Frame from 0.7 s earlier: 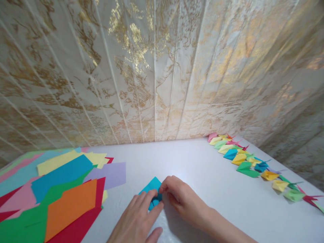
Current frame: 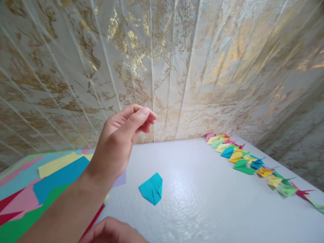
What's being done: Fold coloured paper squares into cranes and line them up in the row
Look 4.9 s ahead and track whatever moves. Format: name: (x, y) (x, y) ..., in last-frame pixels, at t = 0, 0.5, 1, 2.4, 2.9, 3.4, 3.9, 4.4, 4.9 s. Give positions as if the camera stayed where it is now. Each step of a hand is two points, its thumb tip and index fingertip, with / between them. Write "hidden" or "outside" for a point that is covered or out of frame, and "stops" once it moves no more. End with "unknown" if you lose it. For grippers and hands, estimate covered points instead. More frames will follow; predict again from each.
turquoise folded origami paper: (152, 189) (152, 189) (152, 189) (151, 194) (151, 193) (155, 192) (163, 182) stops
pile of coloured paper sheets: (51, 188) (51, 188) (51, 188) (78, 182) (76, 181) stops

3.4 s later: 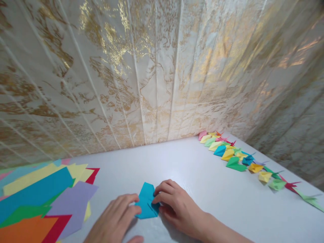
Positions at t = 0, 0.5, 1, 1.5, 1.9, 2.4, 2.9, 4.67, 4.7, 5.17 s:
turquoise folded origami paper: (146, 202) (156, 189) (156, 191) (155, 191) (157, 192) (156, 191) (156, 190) (153, 190) stops
right hand: (164, 209)/(152, 208) (170, 211)/(159, 205) (162, 208)/(160, 207) (161, 206)/(161, 206) (169, 203)/(162, 210) (168, 207)/(162, 212) (166, 210)/(160, 211) (166, 210)/(155, 212) (167, 207)/(156, 209) (159, 199)/(160, 198)

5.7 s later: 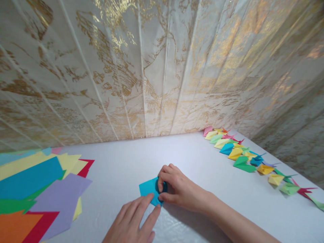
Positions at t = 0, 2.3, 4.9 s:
right hand: (160, 199)/(161, 193) (149, 200)/(154, 204) (167, 198)/(155, 203)

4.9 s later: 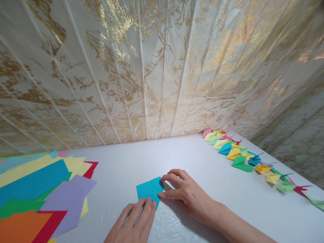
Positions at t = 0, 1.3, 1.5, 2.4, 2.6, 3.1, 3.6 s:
turquoise folded origami paper: (150, 190) (154, 188) (155, 187) (155, 187) (157, 188) (156, 187) (151, 188)
right hand: (169, 197)/(157, 201) (167, 202)/(158, 205) (170, 199)/(156, 200) (172, 202)/(155, 200) (178, 195)/(159, 196) (167, 205)/(158, 207) (167, 200)/(159, 199)

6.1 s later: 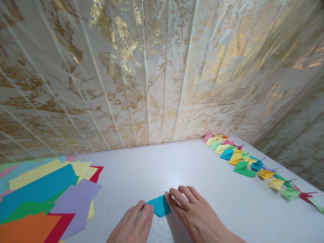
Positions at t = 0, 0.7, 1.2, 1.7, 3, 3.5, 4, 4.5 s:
right hand: (172, 215)/(165, 198) (162, 218)/(154, 210) (155, 213)/(154, 210) (156, 201)/(155, 203) (164, 201)/(150, 202) (162, 214)/(149, 203) (186, 206)/(168, 201) (157, 222)/(152, 210)

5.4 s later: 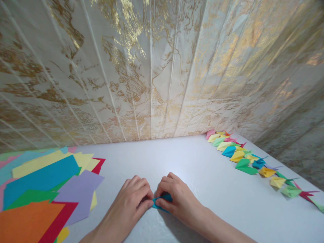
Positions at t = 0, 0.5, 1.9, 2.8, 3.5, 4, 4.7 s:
turquoise folded origami paper: (160, 202) (161, 204) (159, 203) (165, 205) (159, 180) (165, 182) (158, 177)
left hand: (153, 200)/(151, 205) (147, 198)/(151, 206) (134, 210)/(151, 201) (150, 203)/(154, 211) (153, 190)/(151, 203) (156, 195)/(154, 212) (151, 189)/(147, 205)
right hand: (158, 202)/(156, 201) (160, 199)/(155, 203) (158, 203)/(157, 200) (155, 205)/(158, 207) (159, 188)/(160, 186) (156, 191)/(162, 196) (163, 180)/(166, 181)

